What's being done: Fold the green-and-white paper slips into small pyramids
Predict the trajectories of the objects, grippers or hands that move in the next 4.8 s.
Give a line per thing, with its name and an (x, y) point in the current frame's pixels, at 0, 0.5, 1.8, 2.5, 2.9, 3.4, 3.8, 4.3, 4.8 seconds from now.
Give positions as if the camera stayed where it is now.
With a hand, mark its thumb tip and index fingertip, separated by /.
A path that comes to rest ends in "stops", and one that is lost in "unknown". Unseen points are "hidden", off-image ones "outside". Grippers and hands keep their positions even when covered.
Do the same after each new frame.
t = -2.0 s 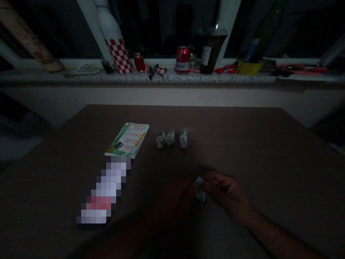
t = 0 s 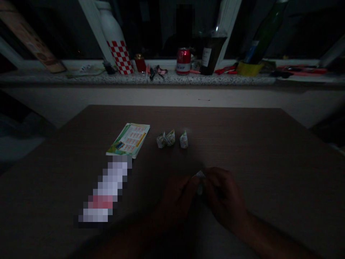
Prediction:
folded green-and-white paper boat: (199, 182) (200, 190) (201, 179) (203, 190) (207, 181) (204, 179) (203, 178) (202, 182) (202, 176)
left hand: (198, 178)/(195, 197) (199, 182)/(196, 192) (201, 182)/(200, 192) (204, 186)/(199, 200) (209, 195)/(205, 212) (197, 185)/(190, 186) (193, 182)/(192, 176) (197, 186)/(198, 187) (195, 177)/(195, 179)
right hand: (205, 182)/(202, 174) (202, 181)/(200, 187) (209, 176)/(209, 185) (207, 186)/(213, 207) (211, 178)/(218, 200) (204, 183)/(203, 188) (205, 181)/(203, 179) (203, 186)/(203, 186) (204, 179)/(206, 185)

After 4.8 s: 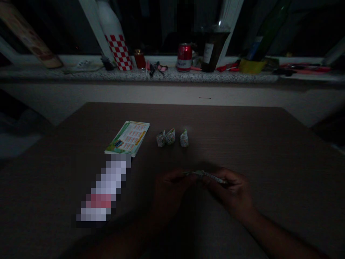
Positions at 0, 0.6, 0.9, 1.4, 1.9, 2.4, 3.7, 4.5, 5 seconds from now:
folded green-and-white paper boat: (203, 176) (203, 174) (203, 173) (200, 175) (199, 177) (202, 176) (202, 181) (194, 181) (198, 181)
left hand: (196, 176)/(196, 178) (193, 174)/(194, 179) (190, 173)/(194, 177) (197, 177)/(194, 174) (197, 181)/(198, 183) (198, 182)/(198, 187) (198, 179)/(198, 186) (185, 169)/(189, 168) (198, 187)/(201, 174)
right hand: (204, 178)/(206, 184) (205, 175)/(206, 180) (204, 177)/(206, 180) (201, 179)/(201, 181) (202, 180)/(201, 180) (203, 177)/(199, 179) (207, 176)/(202, 184) (208, 192)/(200, 198) (201, 188)/(203, 198)

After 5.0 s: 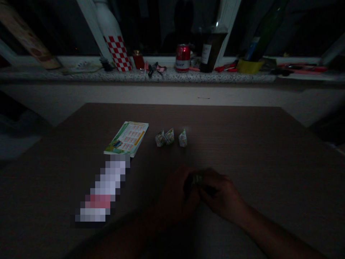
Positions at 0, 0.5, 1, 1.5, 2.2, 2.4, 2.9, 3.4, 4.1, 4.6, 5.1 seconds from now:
folded green-and-white paper boat: (196, 181) (196, 180) (195, 180) (191, 177) (192, 177) (194, 176) (194, 175) (195, 138) (187, 137) (189, 140) (187, 140)
folded green-and-white paper boat: (169, 137) (169, 137) (169, 137) (169, 137) (169, 137) (169, 137) (169, 137) (169, 137) (163, 130) stops
left hand: (196, 187)/(200, 174) (194, 183)/(197, 171) (194, 180)/(191, 171) (193, 174)/(189, 168) (188, 174)/(196, 166) (194, 172)/(197, 165) (194, 172)/(196, 166) (184, 152)/(185, 139) (183, 145)/(182, 140) (185, 150)/(182, 147) (187, 151)/(184, 146)
right hand: (200, 188)/(202, 197) (200, 179)/(204, 190) (200, 178)/(204, 189) (199, 184)/(195, 178) (199, 181)/(191, 174) (200, 181)/(191, 177) (199, 181)/(190, 178) (196, 138)/(194, 142) (184, 138)/(184, 142) (188, 138)/(187, 141) (187, 141)/(188, 145)

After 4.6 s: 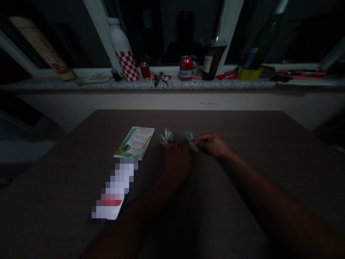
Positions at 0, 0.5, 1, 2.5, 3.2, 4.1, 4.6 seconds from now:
folded green-and-white paper boat: (193, 144) (192, 144) (189, 143) (184, 143) hidden (184, 141) (184, 141)
folded green-and-white paper boat: (189, 139) (189, 140) (186, 140) (182, 142) hidden hidden hidden
left hand: (189, 153)/(187, 151) (192, 155)/(189, 150) (189, 155)/(188, 146) (166, 168)/(163, 165) (165, 169)/(162, 167) (140, 159)/(143, 151) (126, 156)/(133, 154)
right hand: (193, 142)/(191, 145) (192, 145)/(192, 149) (190, 147)/(190, 151) (183, 143)/(183, 143) (165, 146)/(164, 144) (154, 151)/(155, 152) (142, 157)/(142, 157)

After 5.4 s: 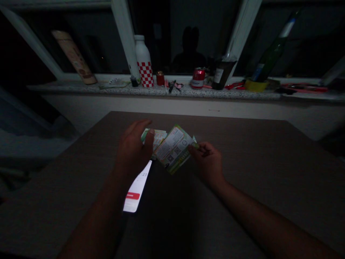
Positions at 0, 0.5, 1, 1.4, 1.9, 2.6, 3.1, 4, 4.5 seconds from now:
green-and-white printed paper slip: (174, 149) (215, 178) (215, 188) (211, 188) stops
left hand: (152, 130)/(153, 122) (206, 184)/(210, 178) (207, 188)/(214, 184) (200, 179)/(205, 177) (197, 180)/(199, 175) (198, 180)/(201, 175) (197, 179)/(198, 176) (196, 179)/(196, 178) (197, 179)/(196, 178)
right hand: (190, 147)/(192, 151) (235, 169)/(227, 173) (216, 184)/(212, 179) (212, 187)/(208, 179) (209, 188)/(206, 182) (208, 189)/(205, 186) stops

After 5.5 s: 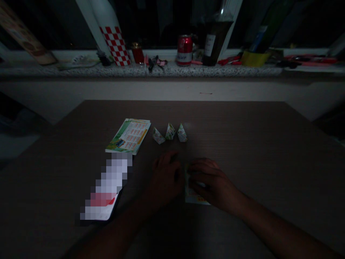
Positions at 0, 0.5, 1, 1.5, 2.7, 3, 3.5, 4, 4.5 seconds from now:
left hand: (180, 174)/(181, 176) (182, 175)/(182, 175) (181, 176)/(181, 176) (181, 175)/(181, 176) (181, 175)/(181, 175) (183, 177)/(181, 176) (183, 178)/(187, 173) (190, 187)/(196, 186) (188, 188)/(196, 185)
right hand: (191, 186)/(188, 183) (191, 186)/(187, 183) (191, 185)/(188, 183) (191, 186)/(188, 183) (191, 186)/(187, 183) (190, 185)/(186, 183) (196, 183)/(196, 183) (206, 179)/(205, 181) (207, 169)/(206, 171)

